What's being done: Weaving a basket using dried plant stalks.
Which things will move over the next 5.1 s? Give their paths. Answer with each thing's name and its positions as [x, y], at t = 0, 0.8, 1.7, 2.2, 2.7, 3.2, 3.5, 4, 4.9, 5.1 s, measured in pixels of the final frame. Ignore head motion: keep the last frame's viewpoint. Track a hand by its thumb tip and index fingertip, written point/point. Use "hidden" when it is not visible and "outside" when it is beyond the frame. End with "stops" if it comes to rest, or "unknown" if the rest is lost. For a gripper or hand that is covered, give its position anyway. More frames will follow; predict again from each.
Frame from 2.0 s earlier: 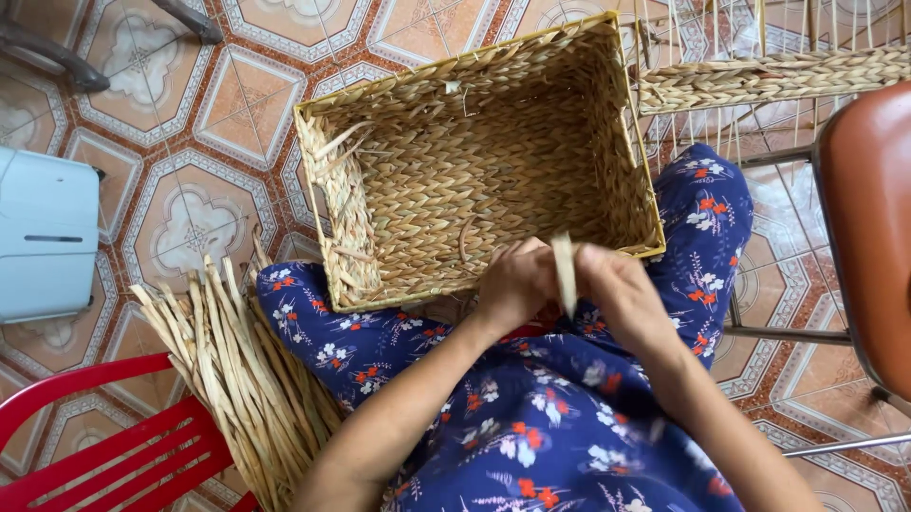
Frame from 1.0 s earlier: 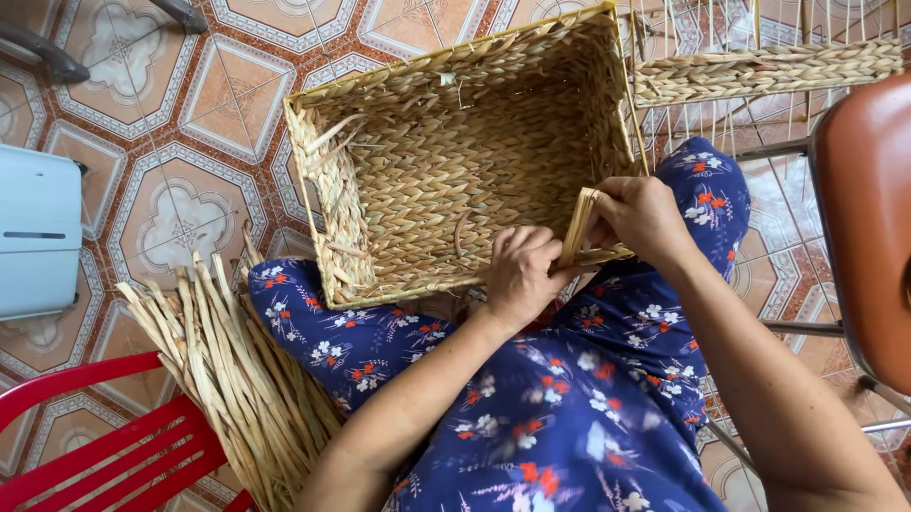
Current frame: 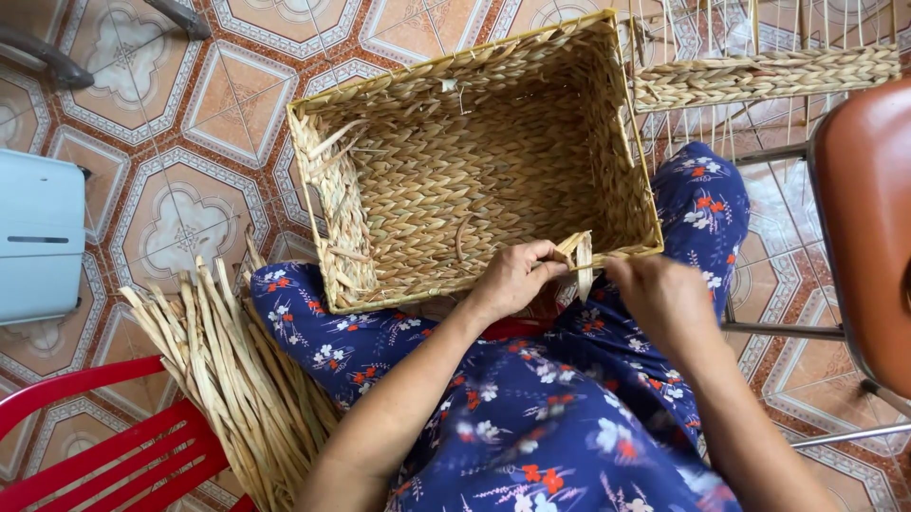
short dried stalk strip: [581, 259] [592, 277] [601, 241] [583, 207] [582, 223] [585, 237] [582, 244] [619, 305] [568, 201] [581, 215]
left hand: [562, 265]/[564, 261] [565, 257]/[556, 259] [575, 267]/[570, 257] [577, 261]/[564, 255] [588, 272]/[565, 254] [582, 261]/[574, 251] stops
right hand: [609, 260]/[622, 273] [616, 302]/[613, 314] [604, 206]/[580, 220] [592, 210]/[569, 194] [587, 205]/[582, 202] [599, 236]/[589, 219] [592, 276]/[587, 288] [645, 321]/[631, 327] [590, 231]/[560, 206] [589, 201]/[573, 186]

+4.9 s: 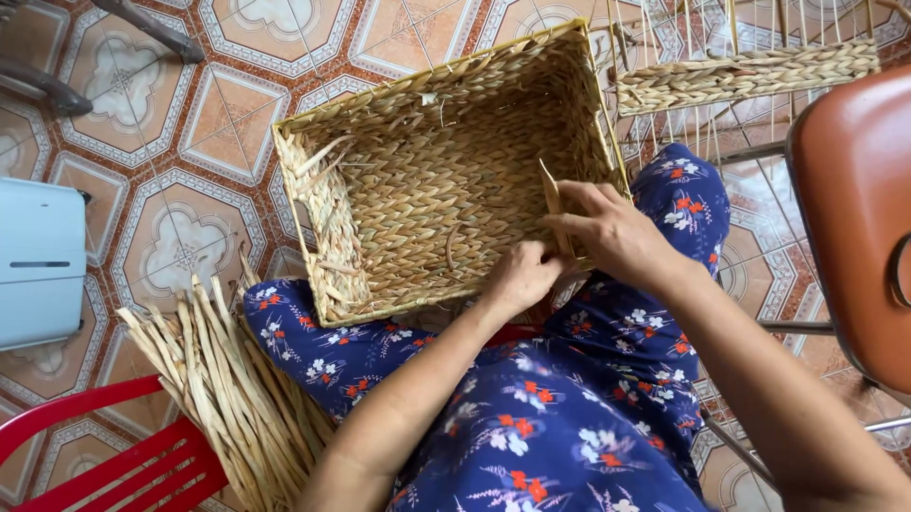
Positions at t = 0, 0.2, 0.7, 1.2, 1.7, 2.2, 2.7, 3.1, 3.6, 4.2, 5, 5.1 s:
short dried stalk strip: [555, 208] [569, 221] [585, 241] [583, 262] [585, 260] [607, 282] [607, 277] [597, 272] [590, 235] [585, 245] stops
left hand: [570, 262]/[559, 263] [570, 264]/[564, 254] [590, 276]/[567, 263] [583, 275]/[563, 256] [577, 270]/[568, 266] [577, 262]/[564, 265] [575, 260]/[565, 261] [587, 254]/[580, 257] [588, 266]/[575, 257] [583, 261]/[573, 253] [598, 269]/[579, 248] [600, 270]/[574, 245]
right hand: [578, 237]/[548, 213] [577, 207]/[560, 193] [595, 229]/[584, 217] [588, 257]/[586, 244] [601, 250]/[600, 243] [629, 303]/[626, 324] [629, 286]/[630, 297] [615, 279]/[610, 296] [598, 220]/[582, 236] [597, 234]/[582, 219] [596, 233]/[593, 223] [597, 234]/[595, 224]

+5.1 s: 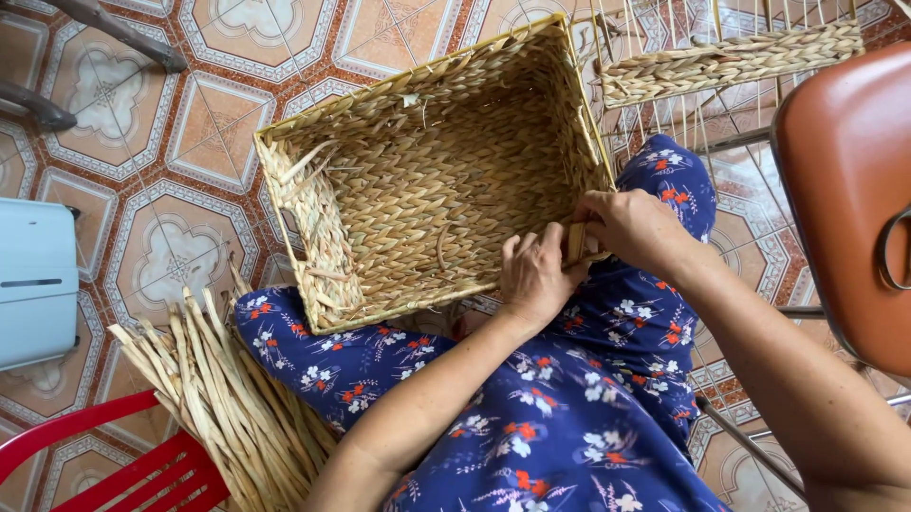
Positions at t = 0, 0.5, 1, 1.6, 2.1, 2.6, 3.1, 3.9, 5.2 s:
short dried stalk strip: [575, 242] [596, 258] [601, 273] [597, 282] [583, 235] [583, 246] [583, 246] [602, 253] [598, 253]
left hand: [590, 265]/[563, 241] [577, 264]/[575, 256] [576, 257]/[563, 258] [586, 256]/[578, 255] [586, 255]/[575, 249] [590, 258]/[573, 254] [592, 270]/[573, 240] [595, 252]/[584, 255] [606, 269]/[598, 251]
right hand: [585, 229]/[583, 219] [612, 250]/[611, 243] [620, 290]/[623, 306] [613, 297]/[618, 318] [603, 227]/[589, 221] [591, 239]/[584, 230] [590, 238]/[587, 229] [622, 259]/[623, 257] [612, 247]/[605, 263]

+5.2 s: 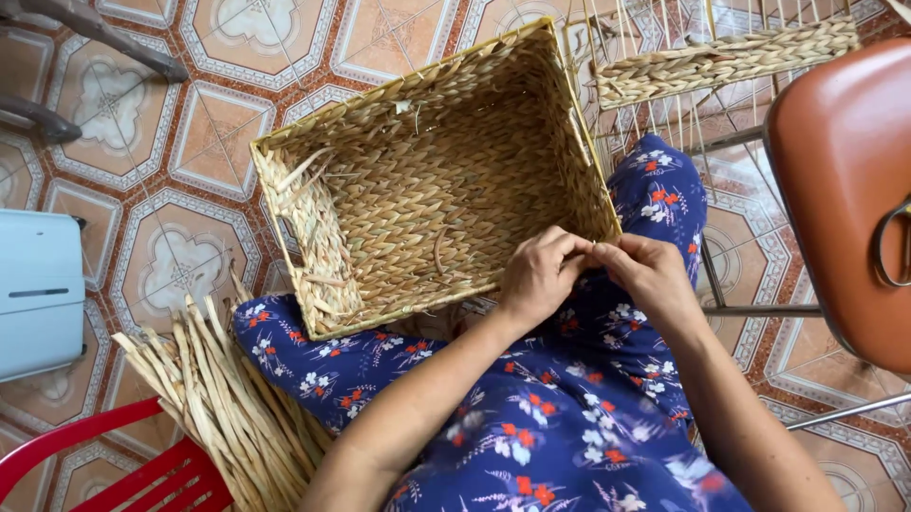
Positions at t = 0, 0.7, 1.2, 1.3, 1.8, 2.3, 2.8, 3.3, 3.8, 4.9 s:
rectangular woven basket: [437, 183] [433, 187] [483, 161] [491, 163] [475, 187] [441, 198] [444, 195] [433, 214] [429, 222] [441, 198]
short dried stalk strip: [591, 253] [587, 241] [634, 184] [660, 191] [659, 198] [613, 209] [626, 227] [621, 256] [615, 292] [632, 281]
long dried stalk strip: hidden hidden hidden hidden outside outside outside [728, 200] [596, 297] [661, 263]
left hand: [598, 269]/[590, 251] [586, 244]/[577, 241] [630, 192]/[630, 181] [648, 200]/[647, 187] [654, 210]/[649, 203] [607, 223]/[613, 218] [614, 230]/[617, 220] [633, 279]/[620, 218] [560, 268]/[569, 254] [601, 255]/[605, 244]
right hand: [604, 246]/[598, 263] [616, 254]/[623, 218] [643, 250]/[682, 204] [657, 254]/[696, 222] [654, 267]/[684, 261] outside outside [837, 306]/[822, 274] [728, 355]/[715, 338] [712, 258]/[706, 241]

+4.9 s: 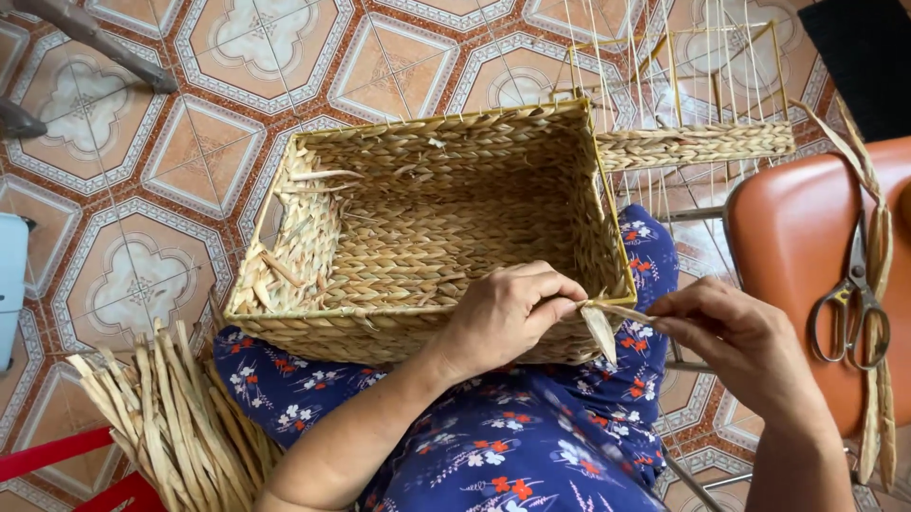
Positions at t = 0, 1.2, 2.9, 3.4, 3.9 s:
short dried stalk strip: [599, 331] [595, 334] [587, 280] hidden hidden
long dried stalk strip: [633, 314] [631, 319] [683, 333] [712, 188] [660, 124]
left hand: [574, 305]/[578, 295] [561, 305]/[572, 299] [581, 291]/[568, 294] [590, 291]/[583, 288] [588, 283]/[578, 282]
right hand: [666, 320]/[661, 304] [654, 324]/[646, 313] [723, 366]/[709, 330] unknown

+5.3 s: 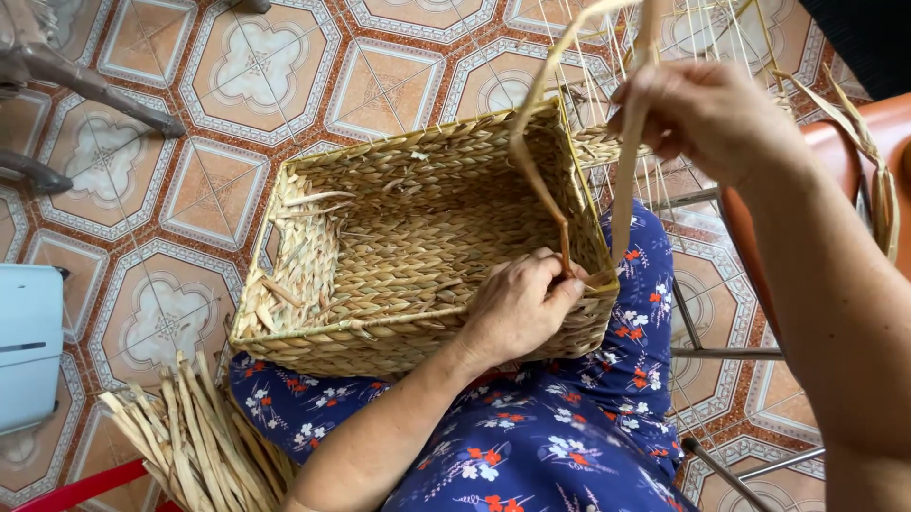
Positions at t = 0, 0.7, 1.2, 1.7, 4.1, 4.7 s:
long dried stalk strip: [569, 43] [594, 33] [550, 90] [520, 176] [665, 117] [652, 125]
left hand: [577, 284]/[575, 280] [593, 306]/[578, 282] [595, 305]/[570, 271] [581, 281]/[575, 277] [593, 280]/[579, 284] [598, 303]/[581, 286]
right hand: [639, 93]/[619, 117] [618, 105]/[609, 125] [578, 153]/[578, 176] [621, 312]/[609, 289] unknown

